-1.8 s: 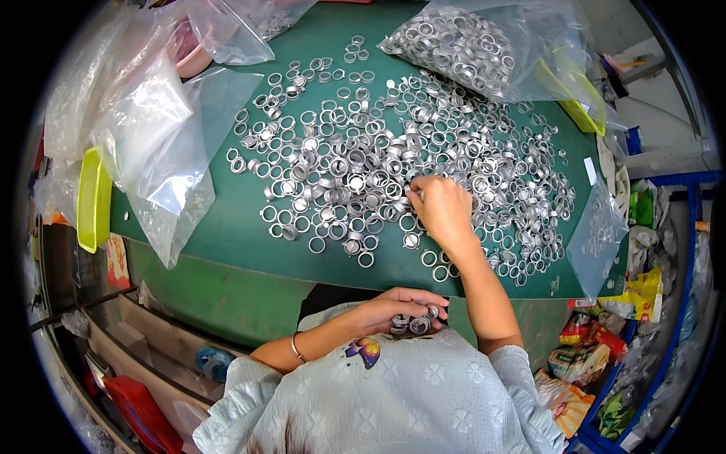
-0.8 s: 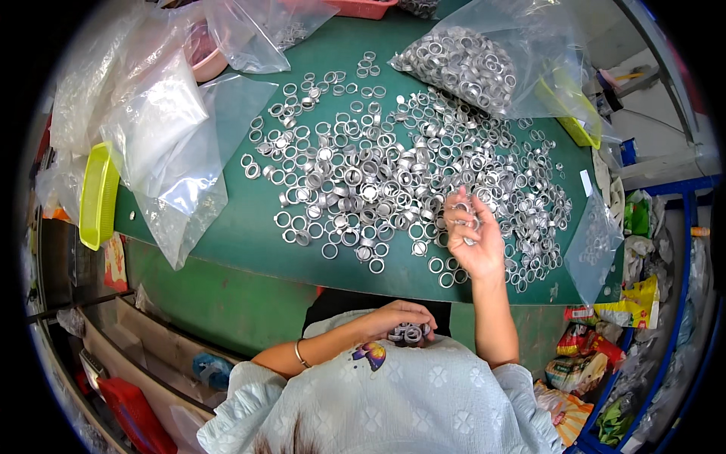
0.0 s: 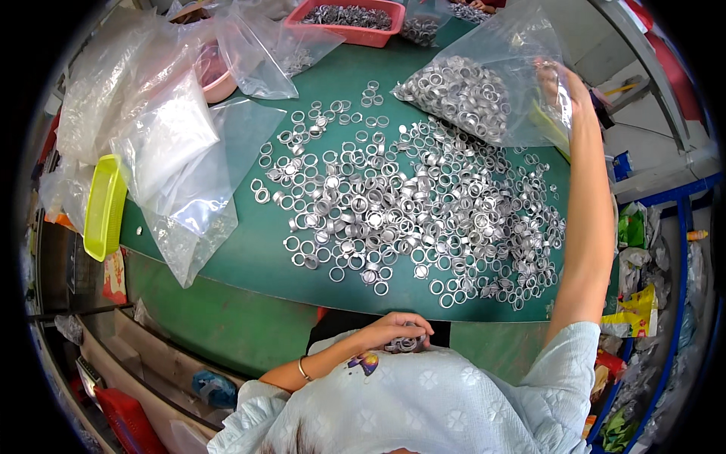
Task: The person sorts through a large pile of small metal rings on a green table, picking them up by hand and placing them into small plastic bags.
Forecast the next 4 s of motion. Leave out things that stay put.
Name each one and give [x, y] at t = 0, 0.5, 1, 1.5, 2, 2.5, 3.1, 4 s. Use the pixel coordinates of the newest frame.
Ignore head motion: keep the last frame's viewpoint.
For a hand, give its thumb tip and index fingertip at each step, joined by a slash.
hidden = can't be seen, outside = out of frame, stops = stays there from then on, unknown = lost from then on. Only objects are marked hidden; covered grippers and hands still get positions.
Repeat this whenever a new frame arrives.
bunch of metal rings: hidden hidden [434, 209] [439, 204] [444, 218] [438, 213] [446, 197] hidden
right hand: [540, 54]/[527, 60] [510, 119]/[510, 104] [432, 215]/[434, 204] [437, 201]/[427, 208] [452, 215]/[439, 204] [418, 214]/[415, 204] [440, 204]/[443, 190] [373, 212]/[372, 194]

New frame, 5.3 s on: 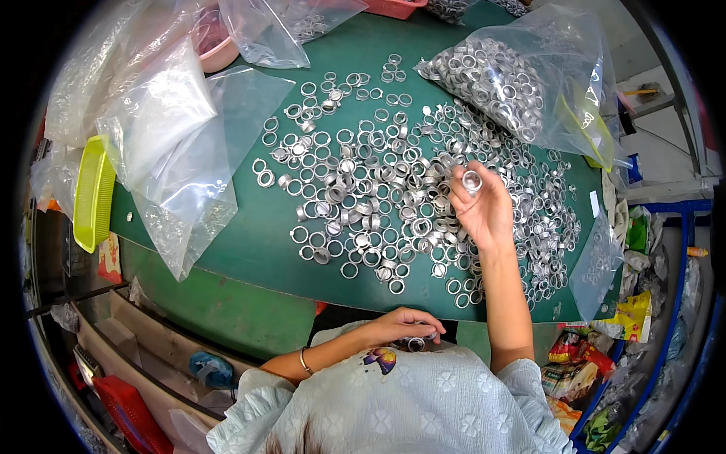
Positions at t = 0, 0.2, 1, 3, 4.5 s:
right hand: [478, 166]/[472, 170] [452, 165]/[446, 167] [417, 186]/[425, 186] [424, 151]/[427, 151] [413, 158]/[418, 154]

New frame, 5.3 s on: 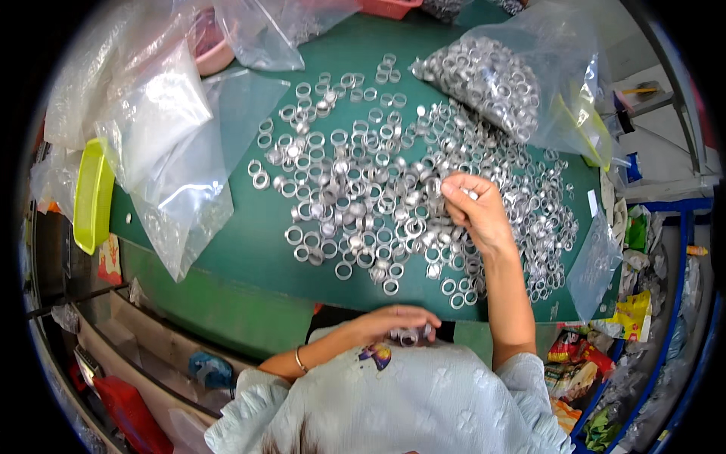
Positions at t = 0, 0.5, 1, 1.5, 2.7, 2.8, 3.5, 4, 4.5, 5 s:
handful of metal rings: [411, 335] [396, 282] [398, 280] [393, 285] [394, 291] [395, 291] [413, 303] [409, 289] [391, 285] [392, 286]
bunch of metal rings: hidden [446, 227] [462, 239] hidden [469, 256] [480, 266] hidden hidden [572, 255] [568, 258]
left hand: [425, 321]/[438, 326] [383, 244]/[421, 251] [395, 252]/[414, 247] [395, 259]/[408, 259] [396, 266]/[410, 267] [396, 266]/[409, 268] [420, 285]/[423, 283] [418, 285]/[426, 279] [399, 278]/[411, 268] [398, 275]/[409, 268]
right hand: [443, 186]/[440, 189] [451, 224]/[447, 225] [435, 240]/[430, 235] [409, 145]/[413, 139] [459, 240]/[448, 244] [480, 238]/[463, 241] [473, 234]/[480, 222] [526, 242]/[532, 234] [567, 249]/[571, 248] [563, 253]/[567, 245]

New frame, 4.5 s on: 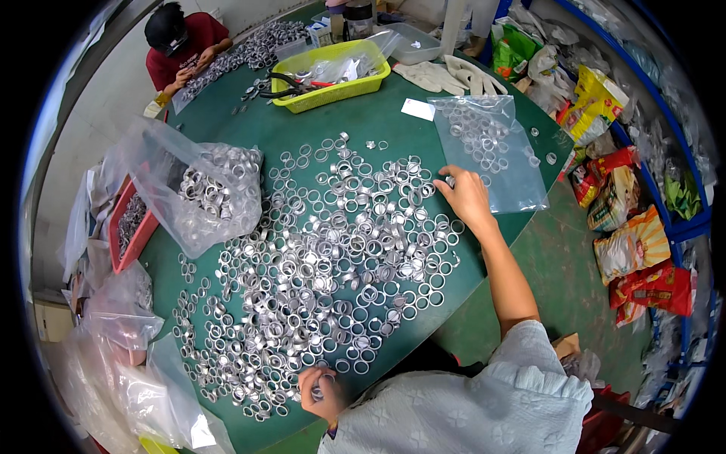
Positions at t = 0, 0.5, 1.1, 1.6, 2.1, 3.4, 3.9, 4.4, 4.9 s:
bunch of metal rings: [449, 182] [446, 192] [480, 189] [492, 214] [464, 233] [441, 233] [436, 251] [445, 260] hidden
right hand: [437, 185]/[443, 176] [435, 196]/[432, 183] [475, 180]/[473, 171] [498, 192]/[485, 187] [453, 236]/[456, 228] [423, 237]/[422, 231] [428, 262]/[429, 249] [433, 270]/[438, 257] [389, 257]/[380, 240]

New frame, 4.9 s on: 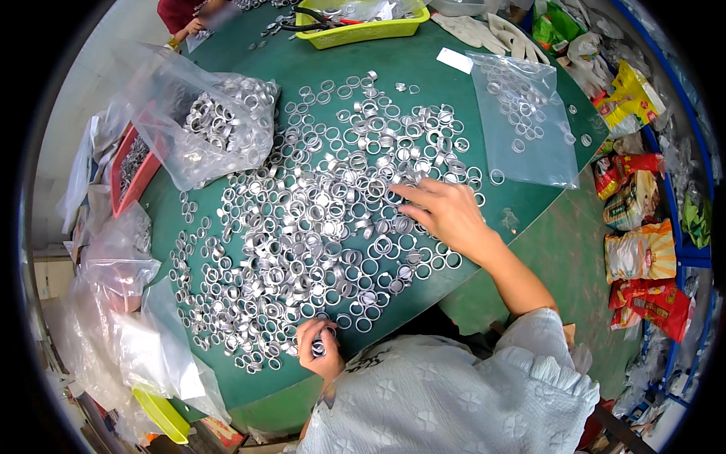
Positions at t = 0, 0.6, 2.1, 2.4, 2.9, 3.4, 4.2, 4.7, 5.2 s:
bunch of metal rings: hidden hidden hidden hidden hidden [369, 178] [354, 172] [355, 167] [362, 175]
left hand: [326, 332]/[323, 323] [329, 330]/[326, 323] [335, 331]/[330, 324] [336, 329]/[331, 322] [338, 329]/[332, 322] [340, 328]/[335, 322] stops
right hand: [410, 209]/[402, 188] [407, 164]/[401, 157] [367, 192]/[356, 182] [349, 207]/[340, 196] [343, 185]/[348, 175] [354, 174]/[341, 178] [344, 168]/[332, 163] [352, 191]/[348, 188] [359, 154]/[354, 160]

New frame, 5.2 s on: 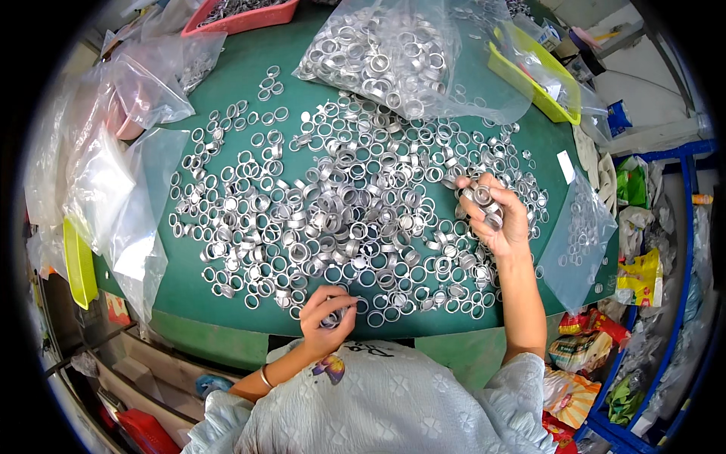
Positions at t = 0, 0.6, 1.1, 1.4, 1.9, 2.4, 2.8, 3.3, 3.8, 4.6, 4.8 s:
bunch of metal rings: [482, 204] [413, 200] [402, 203] [417, 204] [482, 198] [497, 206] hidden hidden hidden hidden hidden
right hand: [494, 188]/[486, 188] [403, 216]/[401, 208] [398, 219]/[386, 206] [423, 218]/[409, 210] [474, 180]/[461, 178] [500, 177]/[488, 173] [399, 188]/[382, 174] [405, 180]/[389, 161] [420, 193]/[417, 191] [382, 138]/[379, 138] [377, 132]/[374, 130]

